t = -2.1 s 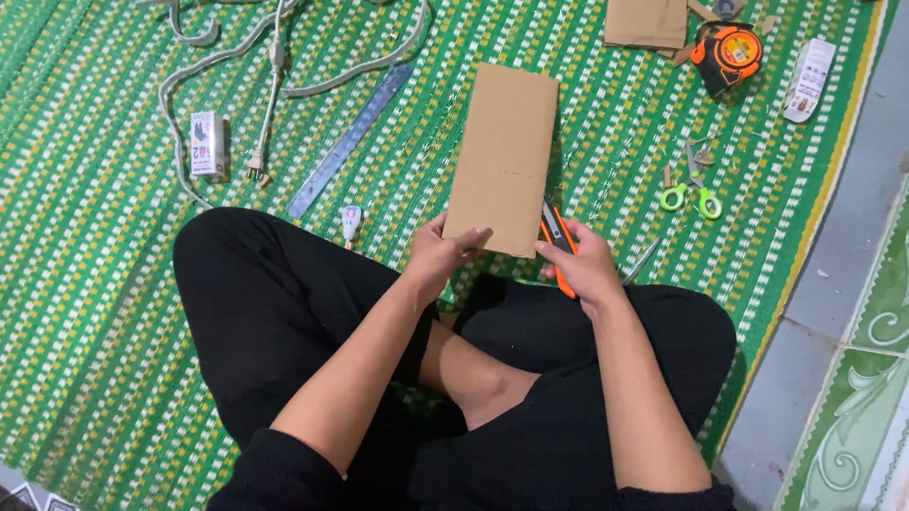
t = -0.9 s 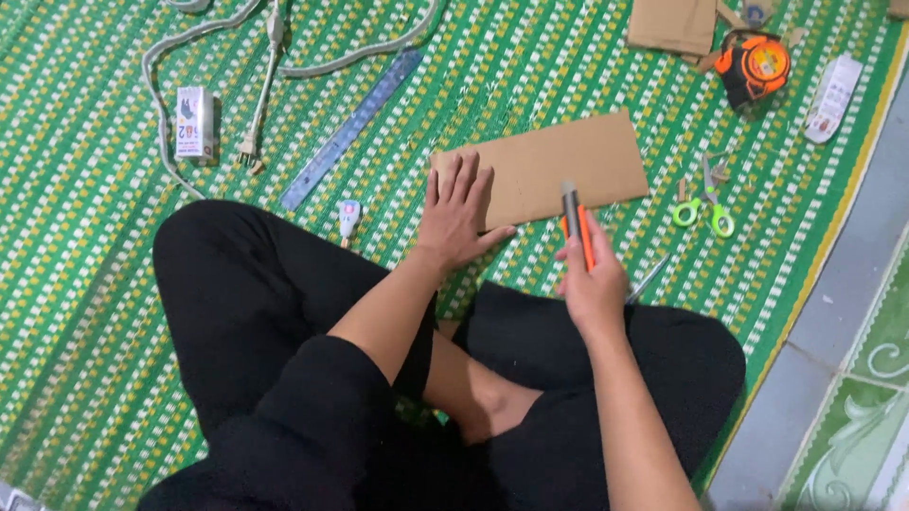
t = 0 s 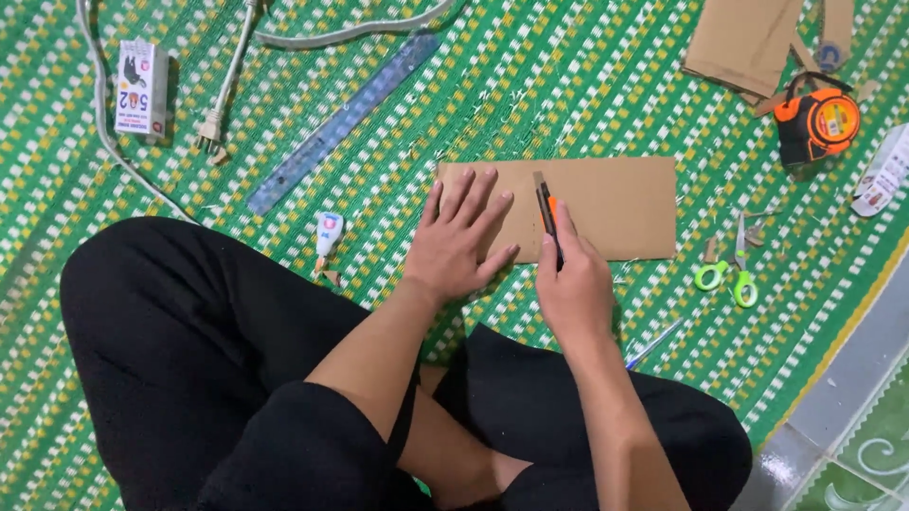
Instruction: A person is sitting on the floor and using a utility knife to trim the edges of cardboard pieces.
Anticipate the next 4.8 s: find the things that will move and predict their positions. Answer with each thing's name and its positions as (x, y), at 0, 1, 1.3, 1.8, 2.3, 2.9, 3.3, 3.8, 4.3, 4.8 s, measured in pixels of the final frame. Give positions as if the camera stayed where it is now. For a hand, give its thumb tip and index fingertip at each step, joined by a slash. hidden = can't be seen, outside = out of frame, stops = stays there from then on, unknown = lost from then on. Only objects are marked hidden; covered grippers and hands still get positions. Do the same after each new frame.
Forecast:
orange and black utility knife: (550, 220) (539, 199) (539, 205) (538, 218) (541, 236) (542, 258) (542, 262) (540, 279) (546, 299) (586, 258)
left hand: (518, 247)/(512, 192) (520, 246)/(510, 192) (522, 248)/(515, 188) (530, 268)/(512, 183) (529, 269)/(514, 183) (532, 266)/(512, 183) (530, 264)/(511, 184) (530, 264)/(511, 184) (533, 265)/(512, 183) (528, 234)/(515, 174)
right hand: (547, 239)/(560, 201) (542, 222)/(549, 188) (543, 233)/(551, 200) (544, 249)/(552, 213) (549, 268)/(557, 234) (545, 298)/(556, 255) (544, 303)/(553, 261) (542, 318)/(554, 279) (546, 337)/(558, 293) (580, 285)/(597, 240)

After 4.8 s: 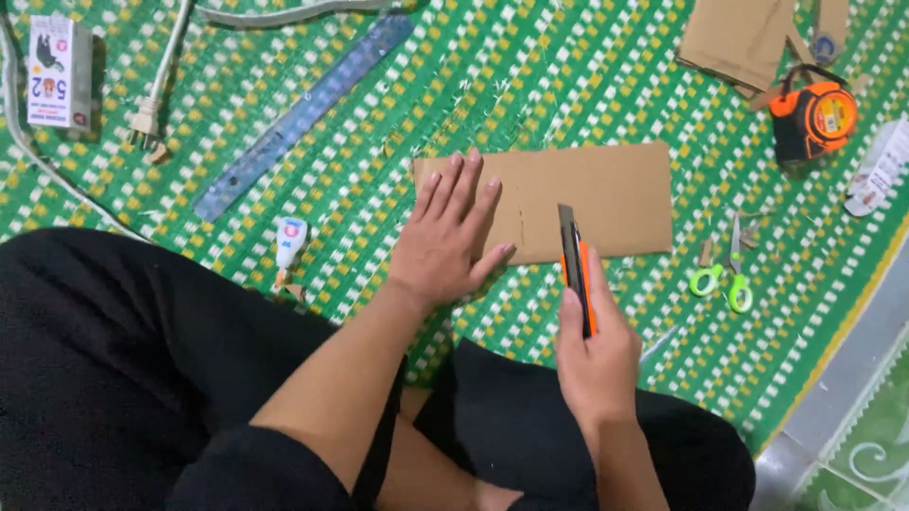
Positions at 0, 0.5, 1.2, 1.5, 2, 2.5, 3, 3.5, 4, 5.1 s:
orange and black utility knife: (577, 274) (523, 206) (520, 203) (519, 199) (521, 196) (523, 200) (528, 200) (524, 201) stops
left hand: (509, 244)/(493, 177) (506, 240)/(496, 181) (504, 237)/(495, 179) (504, 237)/(495, 180) (503, 239)/(495, 181) (503, 238)/(495, 183) (503, 238)/(494, 183) (503, 238)/(494, 183) (503, 238)/(493, 182) (517, 264)/(491, 182)
right hand: (570, 304)/(588, 253) (518, 238)/(533, 191) (517, 239)/(531, 193) (514, 237)/(528, 190) (519, 232)/(531, 184) (528, 228)/(536, 185) (530, 221)/(541, 178) (524, 224)/(533, 181) (527, 228)/(540, 183) (518, 234)/(532, 187)

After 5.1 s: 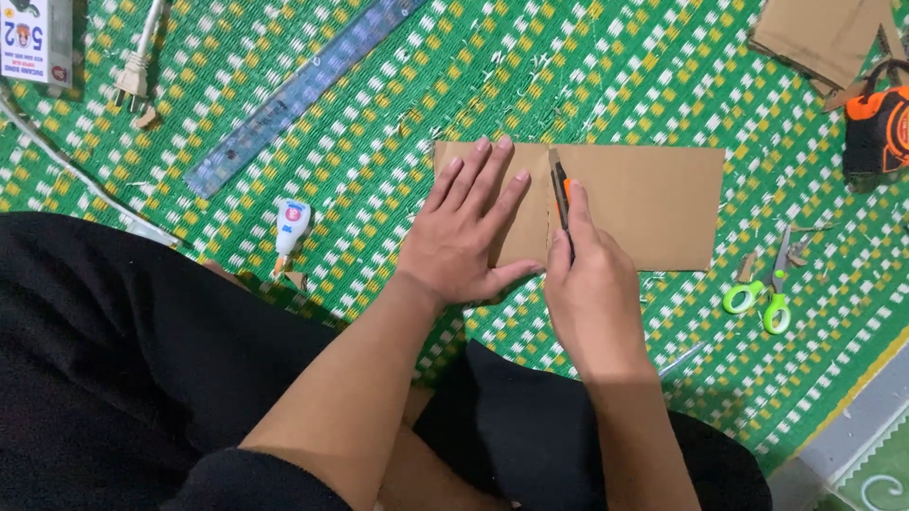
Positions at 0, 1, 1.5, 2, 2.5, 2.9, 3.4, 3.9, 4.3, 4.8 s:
orange and black utility knife: (562, 197) (559, 249) (557, 276) (554, 305) (563, 321) (596, 262) (571, 202) (565, 193) (569, 204) (560, 203)
left hand: (548, 265)/(530, 170) (548, 270)/(529, 173) (545, 261)/(524, 171) (546, 261)/(522, 172) (542, 253)/(525, 168) (529, 234)/(528, 169) (534, 231)/(532, 170) (548, 258)/(531, 171) stops
right hand: (555, 235)/(577, 181) (551, 291)/(575, 239) (555, 319)/(571, 266) (557, 350)/(569, 298) (560, 363)/(576, 312) (586, 295)/(610, 242) (570, 232)/(581, 175) (566, 219)/(577, 165) (570, 235)/(581, 180) (555, 241)/(572, 190)

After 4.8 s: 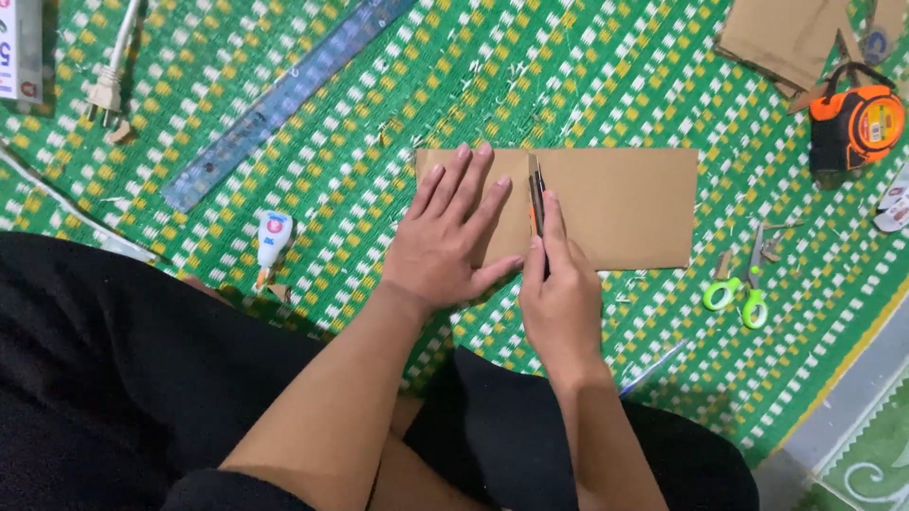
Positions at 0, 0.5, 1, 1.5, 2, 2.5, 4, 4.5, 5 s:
orange and black utility knife: (538, 207) (546, 202) (538, 200) (534, 192) (537, 219) (537, 270) (542, 317) (573, 260) (541, 205)
left hand: (529, 257)/(510, 175) (529, 256)/(509, 173) (528, 255)/(509, 172) (529, 254)/(508, 173) (529, 257)/(506, 177) (529, 261)/(506, 179) (525, 256)/(504, 172) (518, 241)/(509, 170) (516, 240)/(508, 171)
right hand: (535, 244)/(549, 194) (542, 241)/(556, 190) (534, 236)/(548, 184) (530, 237)/(542, 185) (533, 268)/(548, 212) (538, 316)/(556, 262) (534, 366)/(546, 308) (564, 297)/(584, 240) (541, 244)/(552, 188)

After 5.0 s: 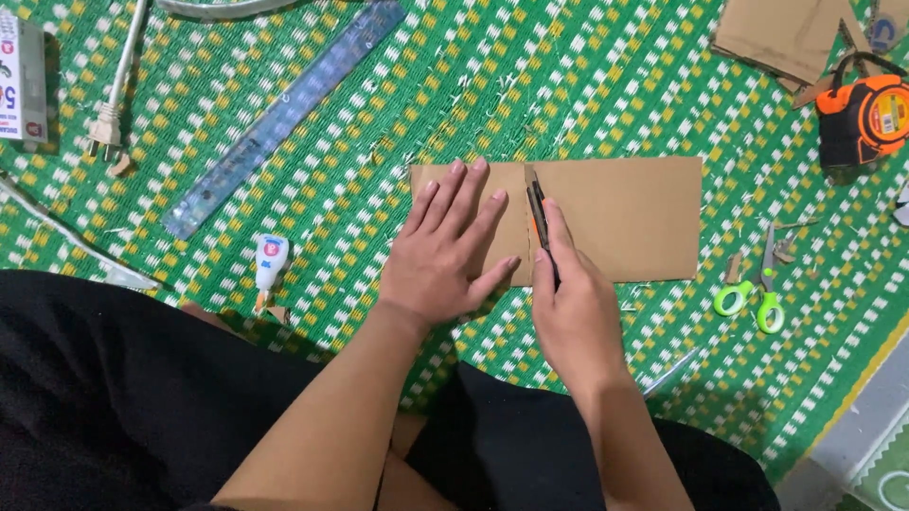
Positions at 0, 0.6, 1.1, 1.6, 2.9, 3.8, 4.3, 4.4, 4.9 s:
rectangular brown cardboard piece: (560, 220) (559, 221) (556, 222) (556, 224) (600, 444) (496, 432) (480, 390) (461, 408) (459, 422)
orange and black utility knife: (540, 220) (534, 212) (543, 318) (546, 341) outside (543, 480) (519, 448) (533, 468) outside
left hand: (516, 256)/(505, 188) (522, 260)/(503, 188) (521, 261)/(503, 188) (521, 263)/(502, 190) outside (453, 458)/(492, 346) (441, 292)/(498, 328) (435, 273)/(489, 317) (440, 307)/(478, 328)
right hand: (541, 260)/(549, 203) (533, 261)/(544, 206) (547, 371)/(554, 314) (551, 393)/(559, 332) outside (521, 492)/(516, 452) (500, 465)/(487, 430) (518, 475)/(506, 445) outside

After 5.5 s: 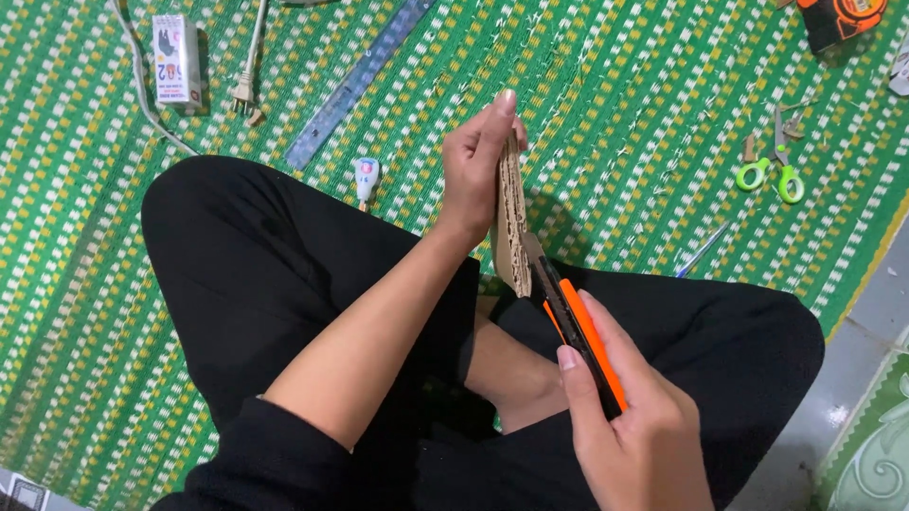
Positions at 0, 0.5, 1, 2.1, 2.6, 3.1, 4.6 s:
orange and black utility knife: (577, 331) (583, 328) (579, 325) (576, 324) (578, 328) (584, 360) (604, 375)
left hand: (503, 105)/(525, 153) (504, 111)/(530, 152) (526, 119)/(518, 154) (534, 122)/(530, 150) (527, 121)/(527, 150) (537, 121)/(536, 150) (553, 127)/(525, 127)
right hand: (567, 371)/(583, 305) (583, 367)/(595, 299) (586, 367)/(599, 293) (592, 371)/(585, 288) (597, 387)/(588, 306) (603, 415)/(598, 347) (610, 426)/(618, 348)

